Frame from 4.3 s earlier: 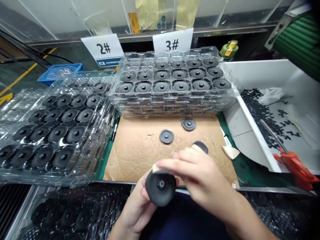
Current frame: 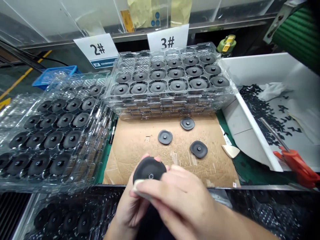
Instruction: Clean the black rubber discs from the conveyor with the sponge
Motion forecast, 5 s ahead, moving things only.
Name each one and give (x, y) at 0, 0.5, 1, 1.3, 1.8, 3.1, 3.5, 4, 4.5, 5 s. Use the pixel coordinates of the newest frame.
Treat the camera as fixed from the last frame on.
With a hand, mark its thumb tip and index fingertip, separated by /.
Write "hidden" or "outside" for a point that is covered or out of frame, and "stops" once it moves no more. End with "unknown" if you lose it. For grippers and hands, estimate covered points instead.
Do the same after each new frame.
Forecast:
black rubber disc: (150, 174) (156, 177) (178, 180) (174, 174) (160, 165) (149, 185) (163, 193) (163, 191) (150, 181) (148, 174)
cream wedge-shaped sponge: (142, 189) (178, 159) (178, 162) (177, 156) (197, 157) (170, 165) (151, 183) (164, 172) (165, 176) (166, 181)
left hand: (139, 180)/(147, 158) (142, 177)/(157, 159) (165, 174)/(172, 155) (168, 176)/(167, 153) (150, 170)/(151, 148) (140, 187)/(149, 166) (158, 188)/(165, 168) (153, 193)/(168, 174) (136, 183)/(148, 164) (138, 181)/(143, 159)
right hand: (160, 193)/(142, 181) (183, 160)/(173, 152) (203, 172)/(191, 158) (192, 173)/(181, 156) (202, 157)/(195, 147) (176, 167)/(167, 159) (183, 185)/(165, 175) (169, 182)/(152, 180) (172, 165)/(163, 161) (173, 180)/(159, 171)

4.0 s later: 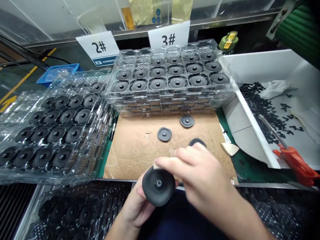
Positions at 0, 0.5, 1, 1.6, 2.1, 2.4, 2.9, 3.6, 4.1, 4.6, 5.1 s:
black rubber disc: (158, 185) (151, 175) (148, 167) (159, 173) (160, 176) (163, 192) (171, 194) (174, 192) (174, 196) (173, 185) (173, 199)
cream wedge-shaped sponge: (159, 165) (161, 170) (163, 174) (161, 159) stops
left hand: (148, 186)/(164, 169) (133, 176)/(145, 159) (135, 175)/(140, 154) (160, 191)/(132, 153) (163, 194)/(138, 152) (172, 221)/(155, 155) (181, 224)/(162, 157) (186, 220)/(170, 154) (184, 229)/(169, 156) (180, 211)/(162, 154) (180, 236)/(173, 159)
right hand: (164, 174)/(147, 173) (170, 162)/(161, 158) (168, 174)/(155, 165) (174, 162)/(167, 157) (169, 186)/(162, 174) (171, 209)/(162, 198) (181, 210)/(179, 203) (187, 203)/(183, 194) (184, 209)/(183, 203) (191, 192)/(189, 190) (184, 208)/(179, 197)

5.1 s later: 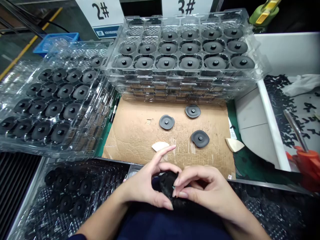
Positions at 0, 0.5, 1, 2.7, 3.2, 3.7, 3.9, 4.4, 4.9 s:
black rubber disc: (169, 185) (169, 189) (173, 185) (79, 62) stops
cream wedge-shaped sponge: (161, 146) (161, 146) (161, 146) (161, 146) (161, 146) (161, 146) (161, 146) (161, 146) (153, 140)
black rubber disc: hidden hidden hidden hidden hidden hidden hidden (136, 182) (99, 157)
left hand: (172, 222)/(174, 148) (172, 232)/(176, 153) (177, 219)/(174, 150) unknown
right hand: (180, 196)/(177, 186) (179, 204)/(180, 197) (181, 199)/(184, 192) unknown

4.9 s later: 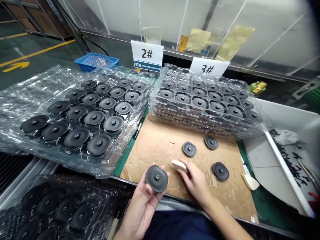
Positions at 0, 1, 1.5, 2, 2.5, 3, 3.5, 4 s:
cream wedge-shaped sponge: (179, 165) (208, 195) (204, 197) (197, 169) (204, 202) (188, 178) (186, 169) (179, 197)
black rubber disc: (157, 179) (188, 180) (207, 182) (209, 196) (206, 202) (203, 209) (173, 186) (187, 187)
left hand: (149, 184)/(154, 167) (181, 188)/(173, 163) (200, 187)/(195, 172) (207, 196)/(202, 180) unknown
right hand: (181, 173)/(176, 165) (211, 193)/(203, 188) (226, 209)/(211, 193) (225, 200)/(208, 183) (227, 210)/(212, 207) (193, 175)/(186, 167) (187, 175)/(182, 166) (198, 208)/(186, 190)

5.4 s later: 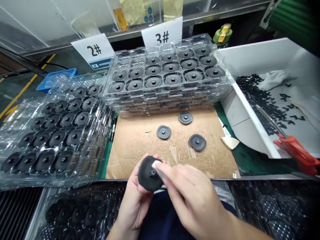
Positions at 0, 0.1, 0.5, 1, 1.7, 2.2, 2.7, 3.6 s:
cream wedge-shaped sponge: (158, 166) (163, 197) (159, 217) (137, 170) (135, 191) (144, 161) (141, 149) (171, 159)
black rubber disc: (151, 173) (145, 174) (142, 173) (143, 178) (138, 172) (150, 180) (149, 179) (129, 171)
left hand: (146, 182)/(147, 158) (143, 180)/(142, 158) (143, 180)/(137, 158) (140, 180)/(137, 159) (138, 176)/(140, 158) (148, 183)/(146, 159) (150, 179)/(149, 158) (113, 174)/(125, 156)
right hand: (173, 187)/(157, 171) (174, 193)/(158, 180) (172, 202)/(155, 193) (160, 184)/(139, 174) (140, 191)/(124, 185) (159, 178)/(143, 169) (151, 156)/(138, 152) (172, 156)/(166, 151)

